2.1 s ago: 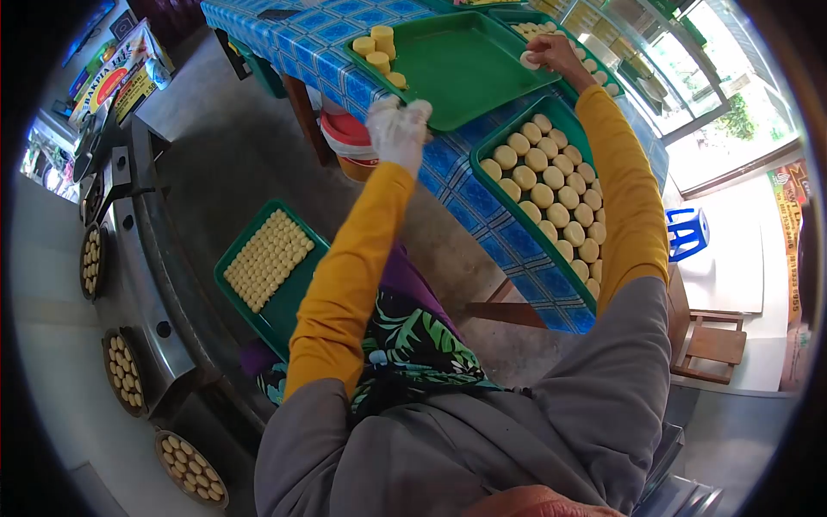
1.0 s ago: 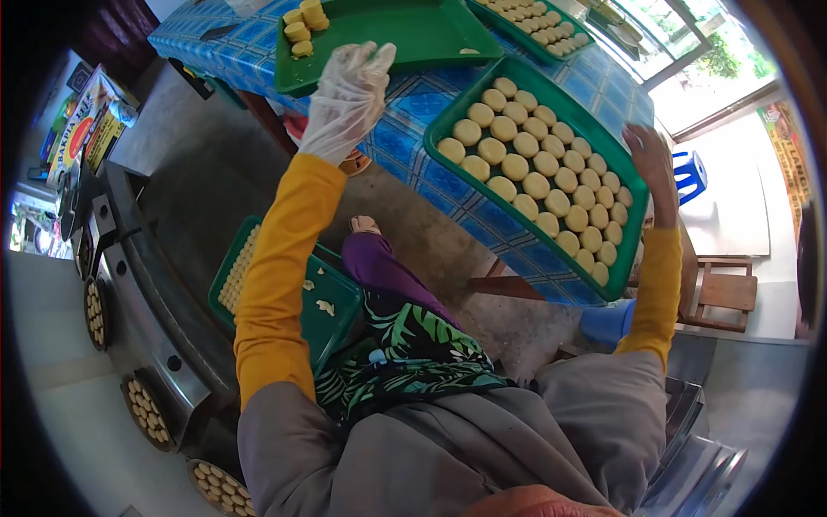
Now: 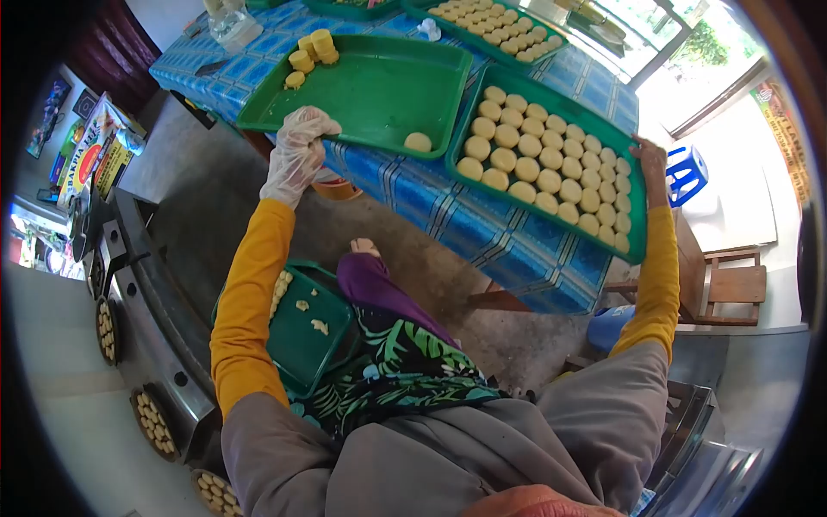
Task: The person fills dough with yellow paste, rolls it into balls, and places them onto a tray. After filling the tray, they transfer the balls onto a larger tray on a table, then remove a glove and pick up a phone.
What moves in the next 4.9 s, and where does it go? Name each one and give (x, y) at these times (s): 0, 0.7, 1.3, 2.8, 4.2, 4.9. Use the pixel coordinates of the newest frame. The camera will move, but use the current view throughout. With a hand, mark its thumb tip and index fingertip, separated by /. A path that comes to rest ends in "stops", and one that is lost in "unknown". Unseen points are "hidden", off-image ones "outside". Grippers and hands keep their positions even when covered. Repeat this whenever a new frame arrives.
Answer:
smaller green tray of round pastries: (494, 26) (489, 23) (553, 61) (559, 66) stops
left hand: (311, 128)/(332, 125) (304, 133)/(327, 125) (304, 135)/(325, 127) (365, 158)/(374, 143) (243, 407)/(248, 383) (245, 405)/(250, 380)
right hand: (628, 144)/(630, 132) (509, 49)/(512, 45) (612, 117)/(615, 109) (472, 188)/(453, 171) (296, 67)/(317, 64) (292, 78)/(309, 70)

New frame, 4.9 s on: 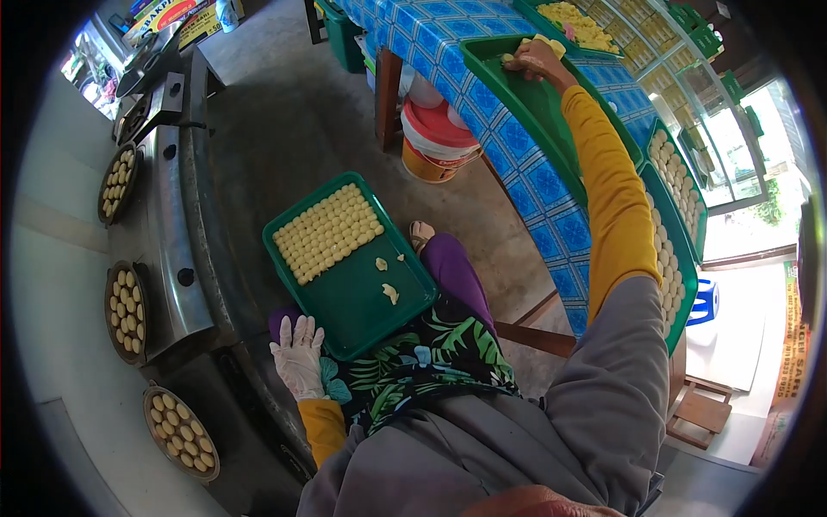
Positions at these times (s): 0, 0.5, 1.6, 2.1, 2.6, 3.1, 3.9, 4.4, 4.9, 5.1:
yellow filling disc: (508, 58) (487, 61) (524, 51) (531, 65) (527, 70) (552, 76) hidden hidden (408, 285) (402, 280)
piece of pale dough wrapper: (390, 293) (390, 293) (390, 293) (390, 293) (390, 293) (390, 293) (390, 293) (390, 293) (375, 294) (369, 295)
left hand: (270, 341)/(287, 316) (272, 338)/(289, 315) (271, 339)/(288, 315) (273, 339)/(289, 315) (274, 337)/(291, 313) (273, 337)/(290, 313) (273, 334)/(291, 311) (317, 325)/(323, 312) (387, 289)/(385, 279) (391, 292)/(387, 288)
right hand: (502, 59)/(517, 63) (491, 62)/(496, 60) (518, 56)/(529, 61) (525, 65)/(539, 68) (524, 73)/(539, 72) (548, 70)/(560, 79) (517, 58)/(525, 58) (436, 109)/(437, 114) (405, 293)/(414, 281) (401, 286)/(408, 273)

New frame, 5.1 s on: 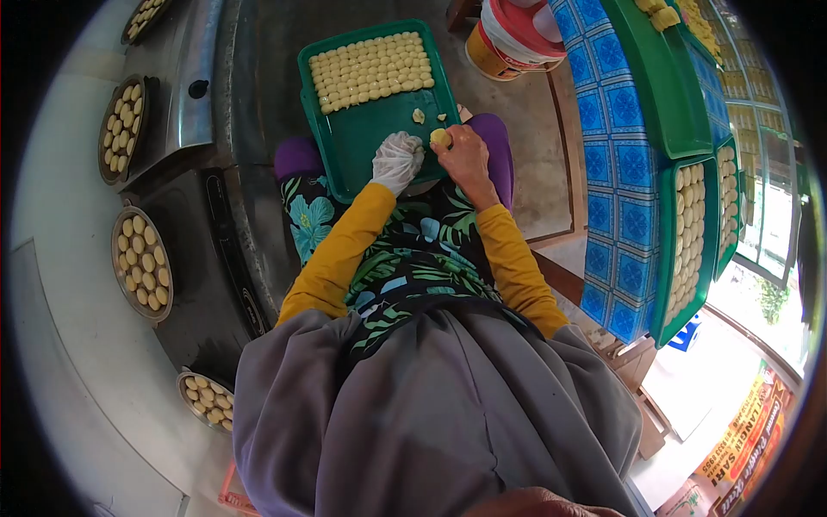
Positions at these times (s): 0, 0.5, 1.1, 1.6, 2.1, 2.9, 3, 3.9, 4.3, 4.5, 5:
yellow filling disc: (439, 138) hidden hidden hidden (425, 138) hidden hidden hidden (424, 139) (411, 138) (370, 137)
piece of pale dough wrapper: (397, 143) (380, 137) (374, 136) (362, 142) (364, 140) (367, 136) (368, 137) (368, 139) (377, 136) (369, 138) (363, 138)
left hand: (420, 149)/(417, 144) (380, 159)/(380, 131) (385, 162)/(374, 135) (369, 167)/(364, 147) (369, 171)/(366, 158) unknown
right hand: (435, 143)/(447, 134) (426, 146)/(419, 125) (358, 99)/(326, 88) (344, 103)/(317, 90) (332, 109)/(303, 100) (399, 150)/(377, 137) (400, 150)/(380, 138) (403, 119)/(387, 103) (423, 150)/(415, 123) (425, 147)/(418, 128) (375, 138)/(366, 127)

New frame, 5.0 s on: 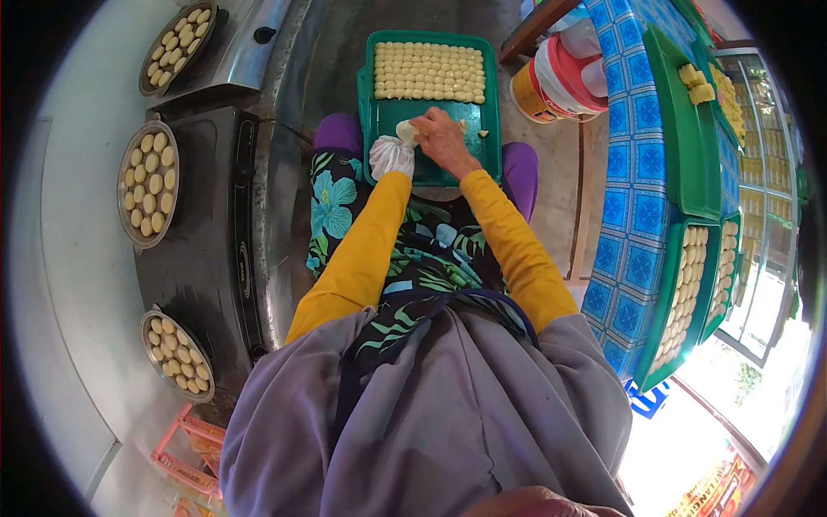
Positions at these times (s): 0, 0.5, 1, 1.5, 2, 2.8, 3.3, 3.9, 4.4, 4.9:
yellow filling disc: (416, 131) (408, 129) (410, 128) (411, 128) (422, 129) (472, 138) (498, 159) hidden hidden hidden
piece of pale dough wrapper: (407, 131) (404, 129) (412, 131) (409, 127) (418, 126) (470, 138) (494, 160) (495, 164) (494, 195) (489, 196)
left hand: (405, 137)/(399, 143) (408, 132)/(402, 137) (404, 110)/(405, 115) (402, 136)/(402, 132) (418, 120)/(420, 113) (466, 138)/(466, 132) (491, 156)/(498, 148) (492, 171)/(496, 165) (502, 184)/(509, 179) (499, 207)/(503, 180)
right hand: (420, 133)/(415, 120) (416, 125)/(416, 112) (413, 127)/(411, 117) (414, 120)/(412, 117) (438, 118)/(433, 116) (482, 161)/(483, 149) (508, 164)/(504, 150) (493, 188)/(499, 174) (516, 198)/(519, 188) (506, 202)/(502, 190)

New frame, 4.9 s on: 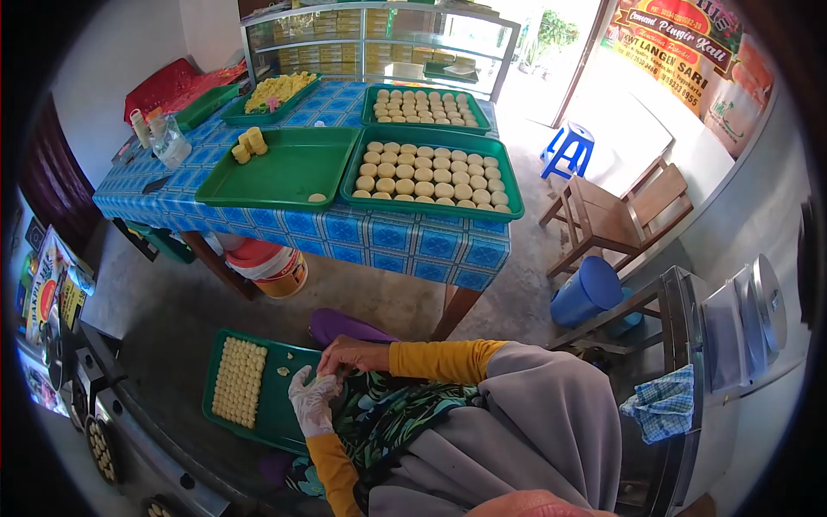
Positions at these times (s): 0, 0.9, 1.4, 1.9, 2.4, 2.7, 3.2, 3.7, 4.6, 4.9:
piece of pale dough wrapper: (323, 379) (326, 385) (322, 381) (314, 368) (320, 375) (319, 370) (312, 363) hidden hidden hidden
left hand: (329, 374)/(313, 363) (310, 373)/(317, 367) (310, 371)/(319, 365) (296, 367)/(304, 361) (310, 367)/(313, 361) (311, 362)/(315, 355) (302, 351)/(304, 348) (304, 353)/(309, 348) (316, 333)/(323, 325) (315, 332)/(317, 323)
right hand: (327, 367)/(319, 367) (314, 368)/(321, 364) (311, 349)/(316, 375) (309, 372)/(301, 362) (316, 361)/(313, 362) (315, 358)/(311, 354) (316, 353)/(310, 342) (327, 362)/(322, 353) (328, 362)/(325, 334) (331, 346)/(322, 326)

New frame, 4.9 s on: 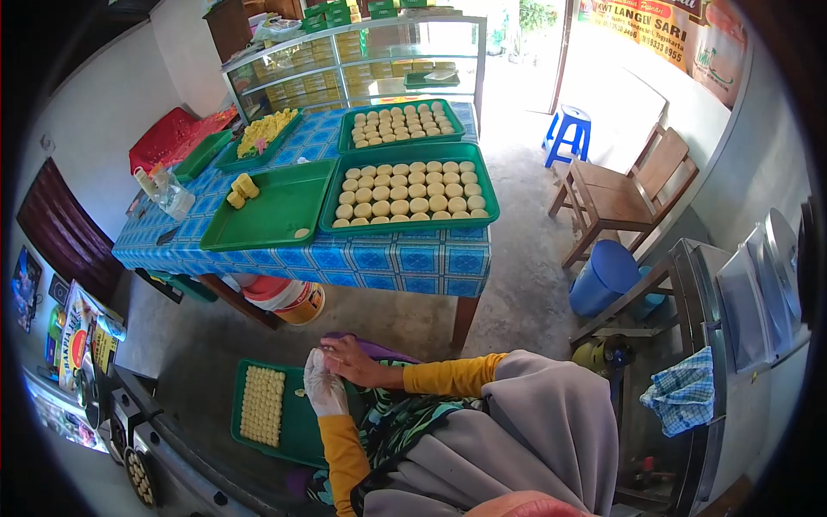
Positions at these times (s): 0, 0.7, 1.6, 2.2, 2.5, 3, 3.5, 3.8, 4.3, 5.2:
piece of pale dough wrapper: hidden (327, 363) (326, 361) (319, 363) (313, 361) (314, 359) (309, 354) (316, 353) (320, 358) (302, 354)
left hand: (314, 355)/(316, 346) (318, 356)/(317, 349) (312, 355)/(314, 349) (302, 357)/(304, 346) (301, 356)/(310, 347) (295, 356)/(304, 351) (299, 350)/(307, 340) (303, 350)/(310, 339) (304, 348)/(308, 337) (288, 351)/(297, 338)
right hand: (329, 366)/(321, 349) (328, 355)/(324, 353) (327, 348)/(323, 347) (322, 366)/(314, 355) (318, 359)/(304, 345) (319, 365)/(298, 343) (317, 360)/(300, 333) (322, 362)/(303, 335) (322, 365)/(301, 334) (308, 358)/(287, 329)

